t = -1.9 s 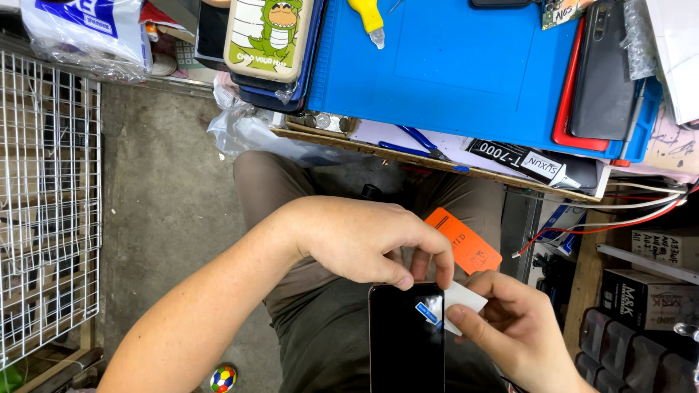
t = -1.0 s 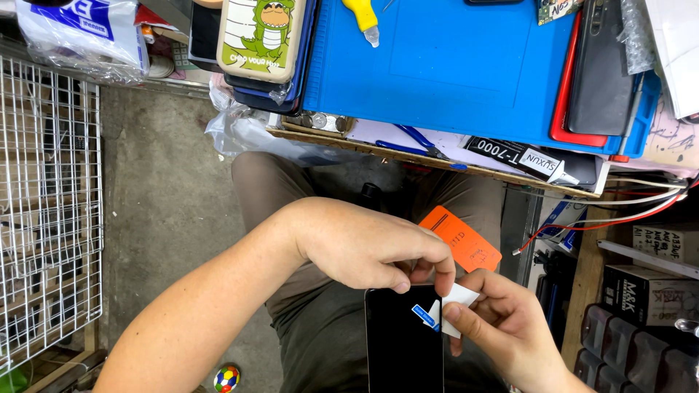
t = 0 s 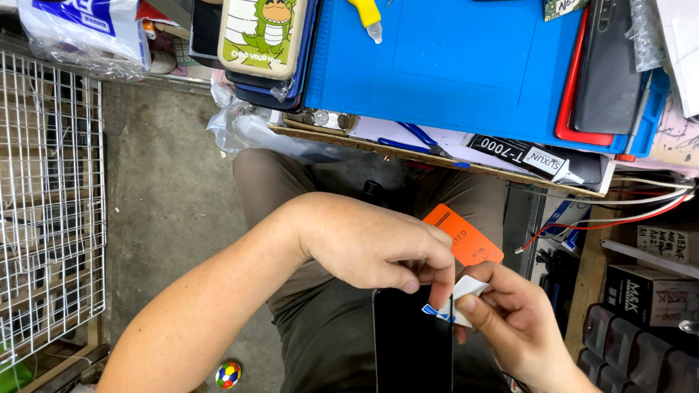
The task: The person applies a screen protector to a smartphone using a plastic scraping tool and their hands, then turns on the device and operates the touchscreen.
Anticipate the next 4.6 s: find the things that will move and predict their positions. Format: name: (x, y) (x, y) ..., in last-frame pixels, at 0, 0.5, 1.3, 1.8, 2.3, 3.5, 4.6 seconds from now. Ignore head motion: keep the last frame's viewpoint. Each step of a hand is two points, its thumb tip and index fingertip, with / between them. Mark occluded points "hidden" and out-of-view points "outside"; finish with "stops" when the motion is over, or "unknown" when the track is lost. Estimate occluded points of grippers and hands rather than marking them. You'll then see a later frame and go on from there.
black smartphone: (413, 349) (410, 349) (410, 348) (413, 350) (410, 349) (421, 321) (418, 322)
small white scraper card: (466, 298) (462, 297) (469, 299) (472, 301) (543, 208) hidden hidden
blue pull-tab sticker: (436, 313) (432, 311) (433, 312) (437, 313) (504, 207) hidden hidden
left hand: (404, 297)/(429, 306) (406, 292)/(445, 290) (405, 292)/(444, 291) (407, 297)/(446, 297) (404, 291)/(444, 290) (386, 269)/(412, 243) (401, 275)/(393, 261)
right hand: (463, 300)/(449, 293) (460, 299)/(450, 295) (458, 323)/(454, 296) (456, 320)/(451, 294) (525, 218)/(527, 206) (435, 323)/(426, 293) (438, 313)/(423, 298)

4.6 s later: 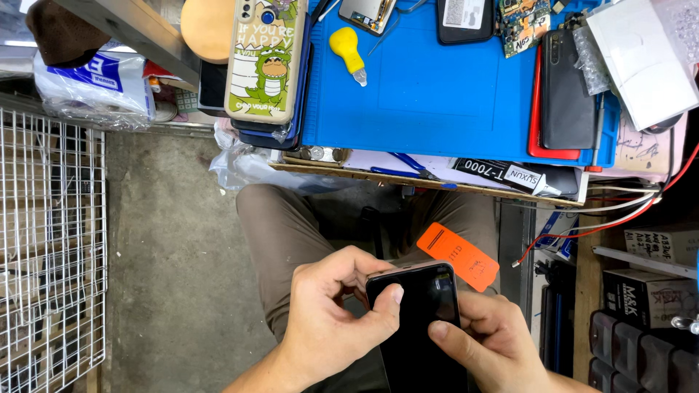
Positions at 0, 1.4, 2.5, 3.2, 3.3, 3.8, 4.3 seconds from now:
black smartphone: (421, 336) (422, 338) (427, 347) (427, 355) (427, 353) (421, 347) (427, 347)
left hand: (400, 293)/(392, 280) (409, 298)/(385, 291) (412, 310)/(406, 300) (414, 320)/(404, 310) (417, 320)/(407, 309) (398, 306)/(397, 299) (407, 315)/(404, 307)
right hand: (439, 327)/(424, 313) (443, 331)/(424, 318) (442, 322)/(415, 311) (439, 327)/(414, 316) (440, 328)/(420, 317) (461, 335)/(414, 306) (449, 320)/(415, 302)

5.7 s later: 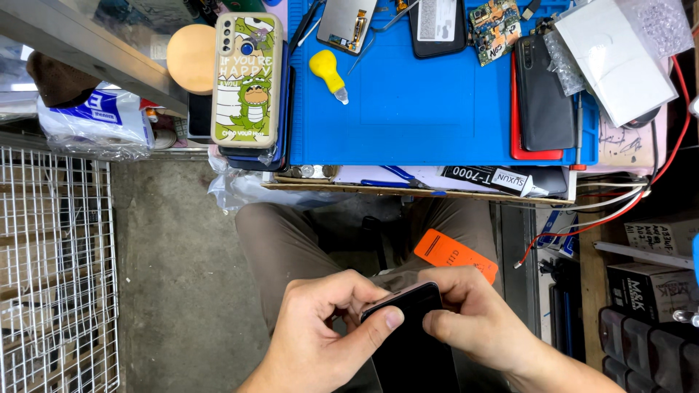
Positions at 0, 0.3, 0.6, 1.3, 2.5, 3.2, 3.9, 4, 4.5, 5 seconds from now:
black smartphone: (411, 349) (408, 349) (406, 346) (406, 337) (393, 318) (395, 327) (400, 326) (398, 323) (408, 333) (412, 338)
left hand: (395, 312)/(388, 308) (388, 308)/(385, 305) (382, 303)/(383, 301) (384, 294)/(385, 290) (359, 277)/(364, 278) (397, 291)/(366, 285) (393, 313)/(393, 266) (393, 305)/(392, 268) (401, 319)/(401, 283) (411, 330)/(410, 288)
right hand: (430, 323)/(411, 316) (429, 310)/(405, 306) (438, 321)/(400, 294) (423, 302)/(406, 289) (418, 303)/(405, 272) (418, 315)/(406, 278) (431, 307)/(415, 280) (431, 305)/(409, 275) (445, 286)/(427, 271) (455, 294)/(442, 280)

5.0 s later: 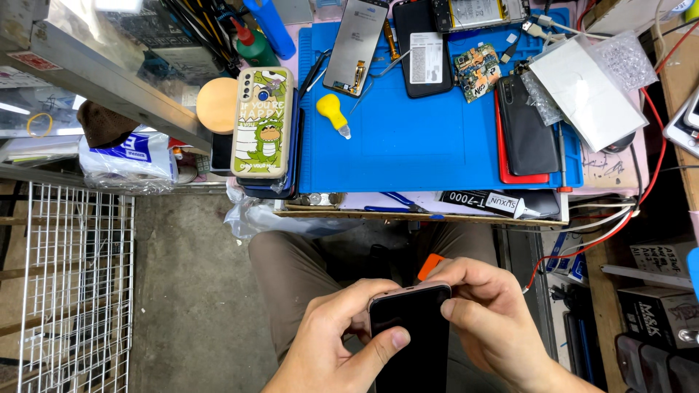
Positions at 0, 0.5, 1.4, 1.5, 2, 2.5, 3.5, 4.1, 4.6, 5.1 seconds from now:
black smartphone: (408, 347) (399, 344) (385, 324) (386, 324) (415, 232) (433, 200) (436, 230) (438, 224) (432, 229) (413, 248)
left hand: (406, 334)/(405, 298) (401, 331)/(404, 293) (386, 322)/(400, 295) (387, 321)/(404, 292) (312, 202)/(291, 144) (396, 252)/(392, 221) (391, 287)/(385, 273) (379, 306)/(392, 265) (384, 262)/(379, 272) (381, 264)/(368, 235)
right hand: (448, 308)/(435, 294) (438, 306)/(425, 291) (418, 286)/(413, 272) (417, 285)/(416, 274) (471, 229)/(471, 222) (440, 246)/(430, 206) (436, 278)/(434, 238) (445, 270)/(435, 233) (437, 276)/(427, 239) (427, 289)/(418, 251)

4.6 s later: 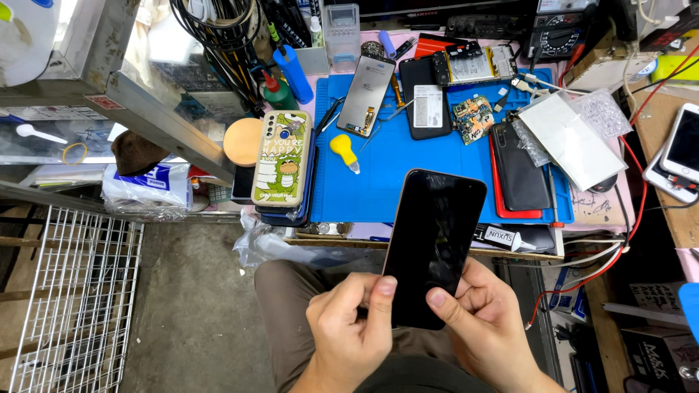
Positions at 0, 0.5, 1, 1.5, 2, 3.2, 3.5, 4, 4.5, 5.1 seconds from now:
black smartphone: (433, 249) (416, 266) (401, 306) (392, 317) (390, 321) (398, 318) (400, 315) (407, 298) (449, 243) (451, 237)
left hand: (391, 276)/(385, 285) (388, 276)/(376, 251) (370, 246)/(373, 237) (383, 246)/(385, 245) (374, 284)/(385, 275) (385, 258)/(383, 246) (420, 283)/(398, 252) (377, 226)/(362, 210) (412, 309)/(396, 308) (354, 288)/(356, 289)
right hand: (437, 293)/(428, 260) (428, 307)/(420, 273) (415, 337)/(410, 297) (414, 346)/(405, 310) (411, 350)/(405, 317) (421, 315)/(404, 297) (420, 314)/(411, 292) (433, 297)/(418, 274) (476, 249)/(466, 226) (431, 275)/(444, 219)

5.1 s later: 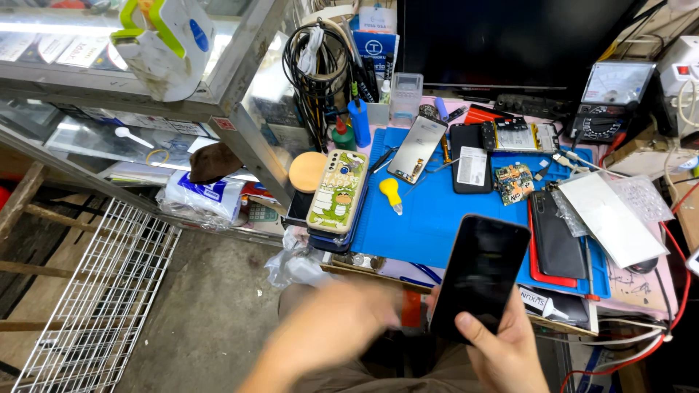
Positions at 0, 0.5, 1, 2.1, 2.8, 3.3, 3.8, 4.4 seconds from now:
black smartphone: (479, 281) (479, 270) (553, 284) (510, 285) (507, 275) (509, 278) (507, 281) (491, 287)
white and green tape dispenser: (166, 46) (138, 27) (420, 234) (421, 227) (425, 226) (439, 225) stops
left hand: (386, 315)/(386, 317) (144, 52)/(118, 40) (409, 261)/(384, 233) (402, 234)/(398, 235) (386, 247)/(384, 248) (446, 323)/(456, 293) (456, 326)/(446, 293) (468, 341)/(431, 337)
right hand: (458, 314)/(473, 264) (480, 307)/(477, 251) (599, 291)/(536, 259) (562, 274)/(485, 260) (561, 271)/(494, 248) (545, 277)/(487, 260) (536, 282)/(493, 263) (498, 304)/(485, 274)

